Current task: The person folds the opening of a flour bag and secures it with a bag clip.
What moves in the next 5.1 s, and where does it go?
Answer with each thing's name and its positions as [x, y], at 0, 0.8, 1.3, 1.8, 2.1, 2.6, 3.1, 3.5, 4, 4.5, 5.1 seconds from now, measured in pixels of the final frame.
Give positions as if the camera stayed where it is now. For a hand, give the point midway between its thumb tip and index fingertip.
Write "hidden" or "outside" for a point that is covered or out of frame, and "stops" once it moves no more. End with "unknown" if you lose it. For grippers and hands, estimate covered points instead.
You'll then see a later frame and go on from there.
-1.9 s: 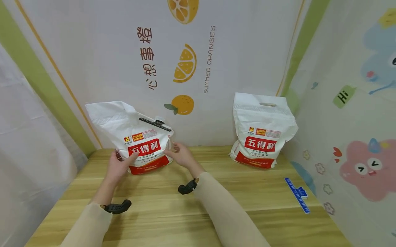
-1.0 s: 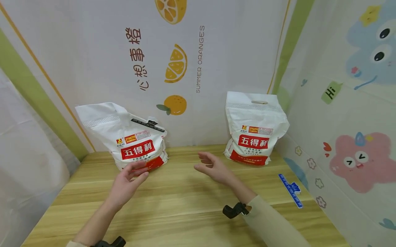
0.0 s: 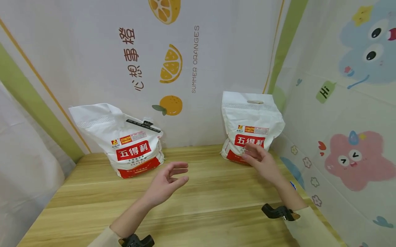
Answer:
white flour bag with red label and handle slot: [251, 130] [251, 130] [251, 128] [250, 129] [250, 129] [247, 132] [243, 135] [237, 137] [228, 141] [219, 145] [205, 150]
left hand: [185, 172] [219, 153] [227, 136] [234, 134] [234, 135] [233, 139] [229, 142] [223, 145] [213, 150] [204, 155] [190, 161]
right hand: [242, 150] [269, 143] [266, 140] [258, 139] [258, 141] [256, 143] [252, 146] [246, 148] [239, 151] [231, 154] [218, 159]

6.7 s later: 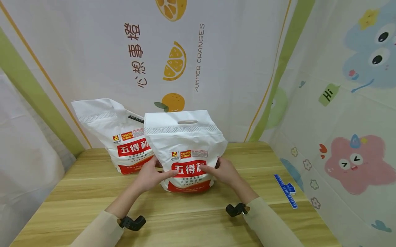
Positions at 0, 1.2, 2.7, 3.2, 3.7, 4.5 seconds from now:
left hand: [169, 166] [164, 150] [199, 113] [199, 111] [200, 116] [201, 129]
right hand: [200, 163] [222, 149] [218, 147] [219, 148] [215, 148] [215, 150]

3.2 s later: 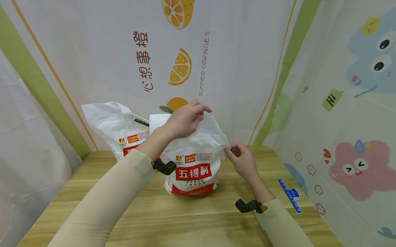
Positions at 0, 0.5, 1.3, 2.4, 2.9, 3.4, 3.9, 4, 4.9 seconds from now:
left hand: [204, 115] [204, 119] [205, 132] [202, 132] [200, 135] [198, 136] [195, 135] stops
right hand: [223, 151] [219, 151] [219, 153] [216, 153] [213, 150] [213, 151] [209, 145] [209, 145] [205, 144]

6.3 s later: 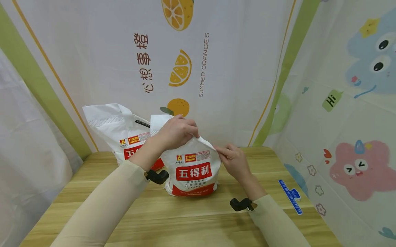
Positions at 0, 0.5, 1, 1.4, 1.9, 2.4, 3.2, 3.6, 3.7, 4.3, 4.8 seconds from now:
right hand: [213, 151] [216, 153] [215, 153] [206, 147] [204, 145] [204, 146] [212, 153] [214, 152] [215, 151] [216, 154] [217, 157]

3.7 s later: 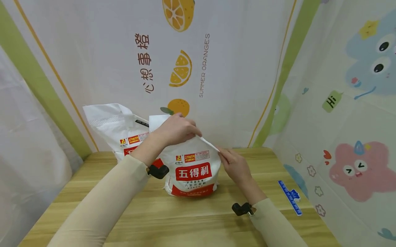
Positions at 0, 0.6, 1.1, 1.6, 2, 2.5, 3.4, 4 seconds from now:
blue bag clip: [291, 197] [291, 197] [291, 197] [291, 197] [291, 197] [291, 197] [287, 195] [277, 191]
right hand: [215, 152] [216, 155] [217, 157] [223, 159] [247, 164] [285, 174] [290, 192] [283, 191]

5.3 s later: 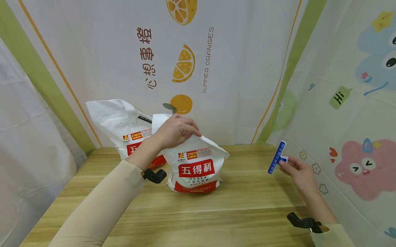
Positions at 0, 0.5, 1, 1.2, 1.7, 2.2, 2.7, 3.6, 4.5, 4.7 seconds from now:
blue bag clip: [277, 157] [274, 150] [261, 143] [254, 141] [232, 141] [217, 144] [213, 142] [212, 141] [216, 141] [215, 141]
left hand: [194, 135] [194, 135] [196, 133] [196, 132] [196, 131] [196, 131] [197, 130] [197, 130] [201, 125] [201, 124]
right hand: [279, 160] [276, 153] [265, 146] [258, 144] [236, 141] [220, 145] [216, 143] [213, 143] [225, 154] [225, 155]

